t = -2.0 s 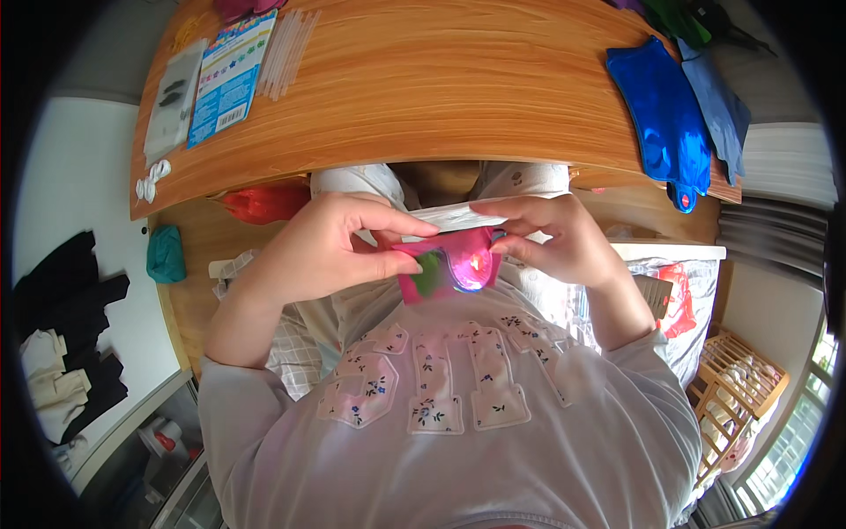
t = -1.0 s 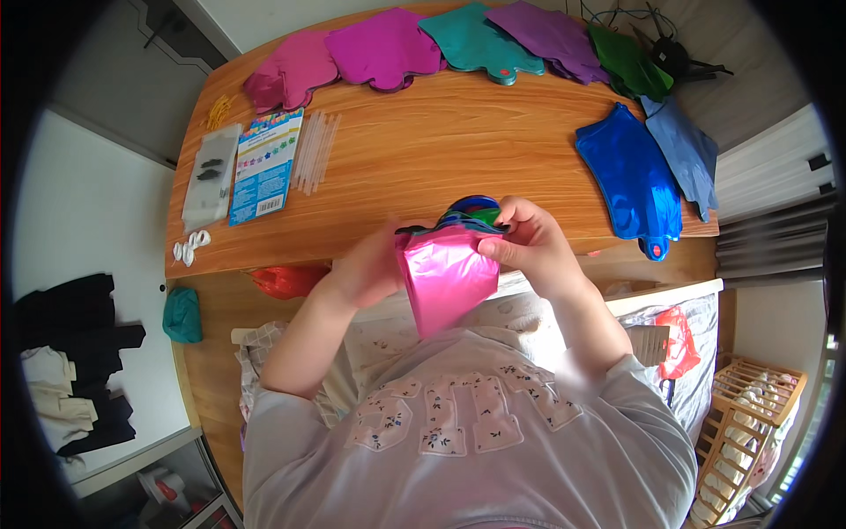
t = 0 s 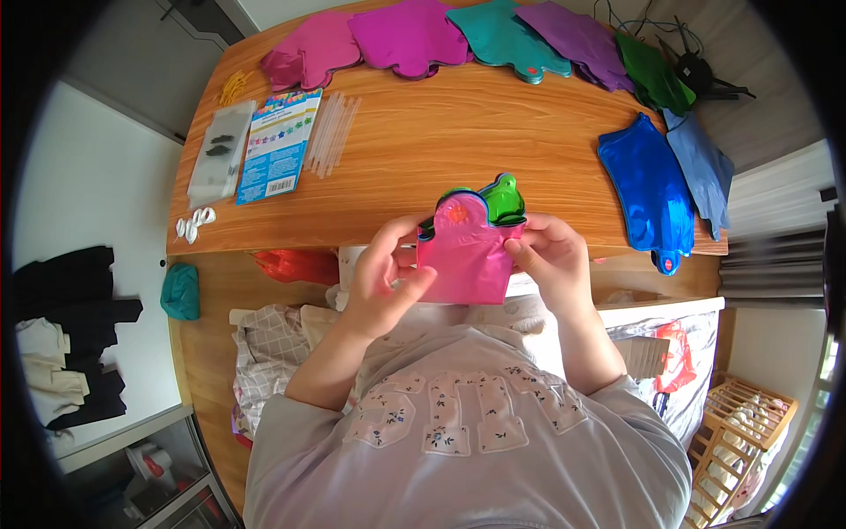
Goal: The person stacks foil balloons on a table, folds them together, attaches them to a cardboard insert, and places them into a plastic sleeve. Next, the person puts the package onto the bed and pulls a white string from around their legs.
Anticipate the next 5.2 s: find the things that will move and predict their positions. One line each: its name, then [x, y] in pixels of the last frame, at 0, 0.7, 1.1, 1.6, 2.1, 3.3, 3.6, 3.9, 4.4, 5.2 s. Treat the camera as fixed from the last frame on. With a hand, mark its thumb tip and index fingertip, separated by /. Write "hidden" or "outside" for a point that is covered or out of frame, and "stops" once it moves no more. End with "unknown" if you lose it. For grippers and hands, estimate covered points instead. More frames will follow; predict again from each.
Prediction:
folded pink foil balloon bundle: [468, 251] [480, 305] [492, 356] [484, 304] [502, 219] [501, 193] [504, 194] [495, 192] [497, 191] [465, 213]
left hand: [435, 266]/[422, 215] [430, 291]/[431, 280] [435, 331]/[440, 327] [450, 269]/[457, 250] [446, 226]/[460, 208] [503, 217]/[517, 159] [508, 217]/[517, 161] [501, 222]/[517, 163] [509, 238]/[520, 154] [451, 241]/[457, 246]
right hand: [512, 245]/[508, 216] [521, 274]/[514, 257] [533, 309]/[526, 311] [531, 288]/[523, 259] [547, 226]/[539, 208] [545, 225]/[524, 205] [552, 236]/[531, 210] [545, 241]/[521, 207] [507, 255]/[511, 210] [483, 284]/[478, 241]

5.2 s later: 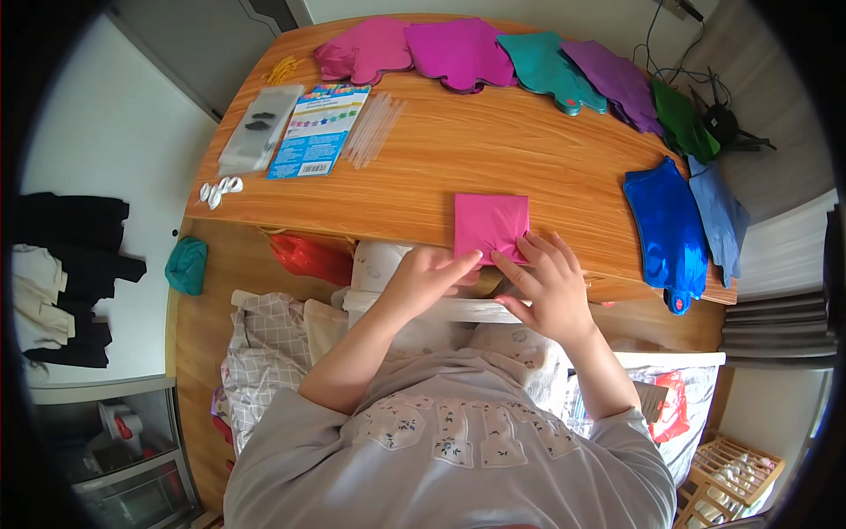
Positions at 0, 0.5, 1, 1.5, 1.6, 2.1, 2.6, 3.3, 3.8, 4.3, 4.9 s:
folded pink foil balloon bundle: [490, 227] [458, 263] [438, 137] [480, 111] [477, 117] [463, 126] [467, 133] [477, 139] [440, 105] [402, 93] [399, 112]
blue printed cardboard insert: [319, 131] [319, 131] [319, 128] [317, 121] [312, 122] [410, 142] [448, 127] [449, 139] [436, 100] [399, 81] [398, 96]
left hand: [473, 252]/[477, 261] [442, 286]/[437, 281] [340, 189]/[334, 148] [282, 162]/[288, 147] [268, 151]/[276, 134] [383, 124]/[416, 102] [432, 140]/[443, 122] [449, 142]/[453, 126] [411, 116]/[411, 99] [384, 125]/[379, 105] [320, 157]/[368, 113]
right hand: [497, 300]/[500, 256] [465, 275]/[454, 218] [436, 161]/[427, 143] [476, 111]/[470, 111] [472, 122]/[465, 120] [461, 129]/[452, 124] [454, 144]/[448, 133] [483, 96]/[469, 108] [506, 83]/[489, 88] [451, 132]/[444, 127] [448, 143]/[448, 142]

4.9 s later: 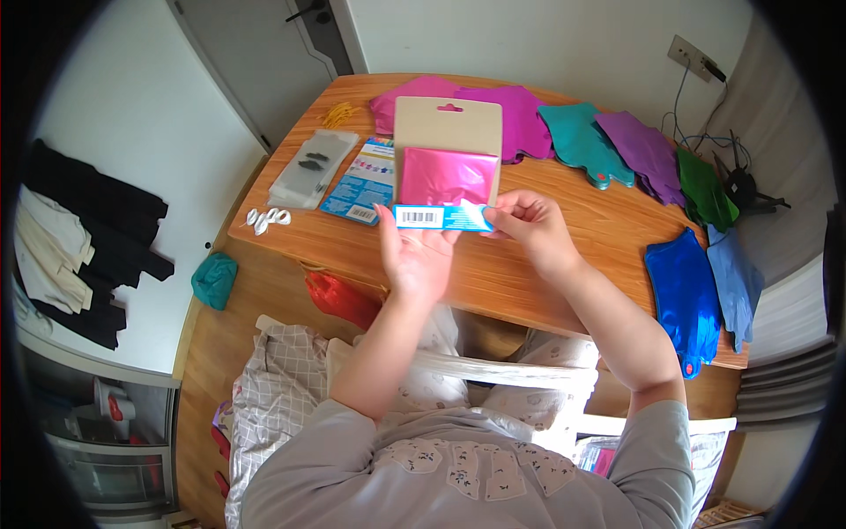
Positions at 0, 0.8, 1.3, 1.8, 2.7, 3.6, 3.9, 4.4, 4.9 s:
folded pink foil balloon bundle: [448, 179] [373, 236] [285, 294] [306, 293] [316, 304] [310, 309] [401, 305] [460, 302] [512, 272]
blue printed cardboard insert: [447, 161] [359, 232] [284, 277] [305, 277] [318, 281] [326, 291] [426, 303] [484, 307] [523, 271]
small white ribbon coil: [282, 217] [282, 217] [281, 216] [299, 258] hidden hidden hidden hidden hidden
clear plastic sleeve: hidden hidden hidden hidden hidden [373, 129] [513, 212] [578, 273] [588, 271]
left hand: [374, 209]/[420, 175] [376, 254]/[375, 236] [283, 309]/[277, 297] [300, 312]/[293, 295] [310, 315]/[299, 289] [302, 326]/[292, 291] [378, 317]/[392, 279] [441, 307]/[460, 278] [498, 277]/[510, 252]
right hand: [489, 212]/[489, 211] [343, 198]/[359, 198] [286, 230]/[292, 217] [307, 257]/[301, 255] [296, 245]/[277, 241] [368, 172]/[360, 161] [522, 270]/[518, 255] [573, 314]/[574, 300] [563, 305]/[568, 287]

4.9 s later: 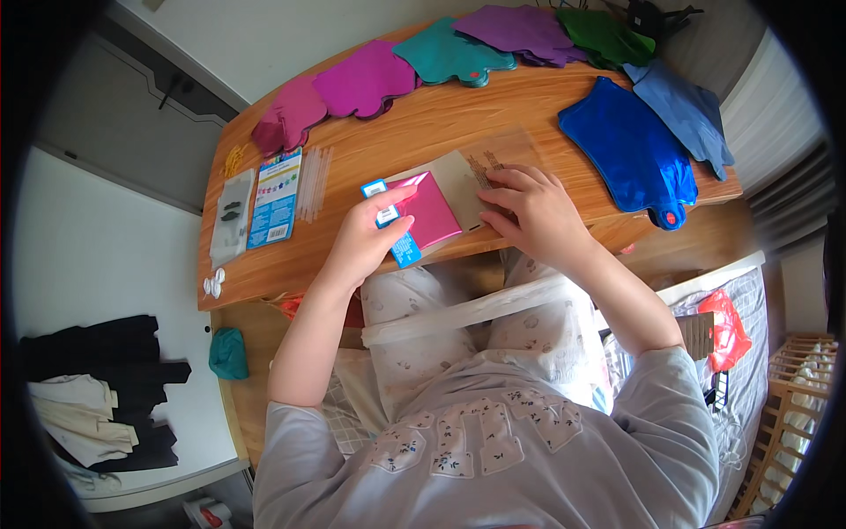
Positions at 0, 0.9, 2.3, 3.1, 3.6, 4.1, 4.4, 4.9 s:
folded pink foil balloon bundle: [426, 210] hidden [460, 199] [460, 194] [461, 196] [487, 197] [492, 199] [497, 196]
blue printed cardboard insert: [436, 204] hidden [481, 188] [473, 194] [472, 193] [495, 191] [500, 194] [502, 193]
clear plastic sleeve: [500, 169] [495, 169] [506, 180] [492, 187] [487, 188] [491, 193] stops
right hand: [490, 216]/[488, 195] [473, 193]/[468, 166] [497, 183]/[492, 171] [499, 210]/[484, 171] [498, 220]/[475, 162] [491, 236]/[459, 167] [494, 234]/[471, 164] [496, 235]/[477, 162]

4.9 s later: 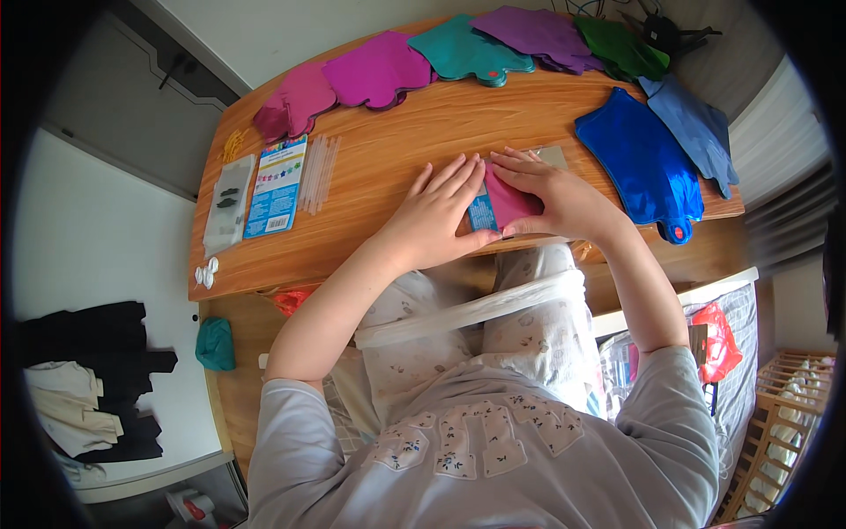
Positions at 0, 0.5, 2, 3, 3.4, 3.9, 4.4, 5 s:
folded pink foil balloon bundle: [510, 198] [512, 219] [431, 253] [398, 210] [398, 210] [414, 219] [421, 215] [419, 198]
blue printed cardboard insert: [516, 196] [521, 207] [441, 242] [390, 223] [390, 223] [409, 235] [419, 234] [402, 197]
clear plastic sleeve: [510, 197] [516, 210] [427, 251] [393, 224] [393, 224] [410, 234] [421, 235] [412, 201]
clear plastic straw: hidden hidden hidden hidden hidden hidden [308, 180] [372, 146]
left hand: [491, 238]/[478, 163] [496, 238]/[475, 164] [385, 292]/[396, 269] outside [353, 267]/[358, 233] [410, 238]/[413, 203] [425, 245]/[427, 195] [448, 246]/[444, 222]
right hand: [507, 238]/[491, 162] [509, 265]/[488, 188] [483, 196]/[477, 184] [338, 170]/[320, 173] [325, 177]/[317, 175] [324, 182]/[314, 180] [321, 190]/[312, 190] [390, 153]/[386, 143]

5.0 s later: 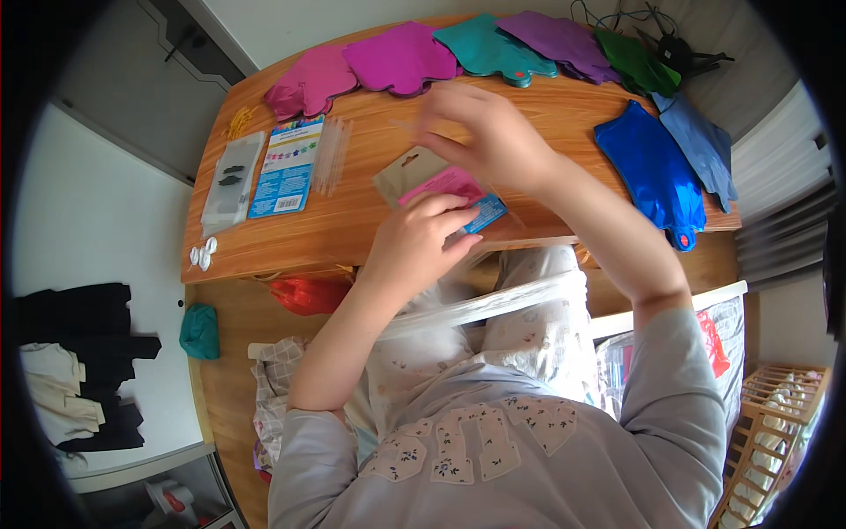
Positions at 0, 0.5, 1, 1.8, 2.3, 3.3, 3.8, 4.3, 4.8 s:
folded pink foil balloon bundle: [447, 188] [462, 193] [484, 224] [473, 227] [477, 238] [478, 242] [445, 240] stops
blue printed cardboard insert: [431, 185] [456, 187] [464, 208] [455, 216] [461, 219] [467, 220] [450, 231] stops
clear plastic sleeve: [439, 190] [462, 197] [470, 221] [460, 229] [464, 227] [468, 228] [453, 235] [452, 237] [444, 234]
clear plastic straw: [412, 128] [522, 241] [534, 247] [519, 252] hidden hidden hidden hidden hidden
left hand: [474, 239]/[471, 214] [482, 229]/[478, 224] [502, 267]/[490, 215] [486, 265]/[472, 193] [482, 283]/[484, 205] [470, 289]/[489, 211] [446, 277]/[470, 204] [441, 283]/[461, 207] [449, 280]/[461, 204]
right hand: [430, 138]/[429, 127] [552, 260]/[569, 262] [540, 258]/[552, 264] [534, 283]/[541, 272] [527, 269]/[525, 254] [517, 273]/[512, 253] [495, 268]/[505, 241] [493, 281]/[504, 244] [640, 367]/[658, 361]

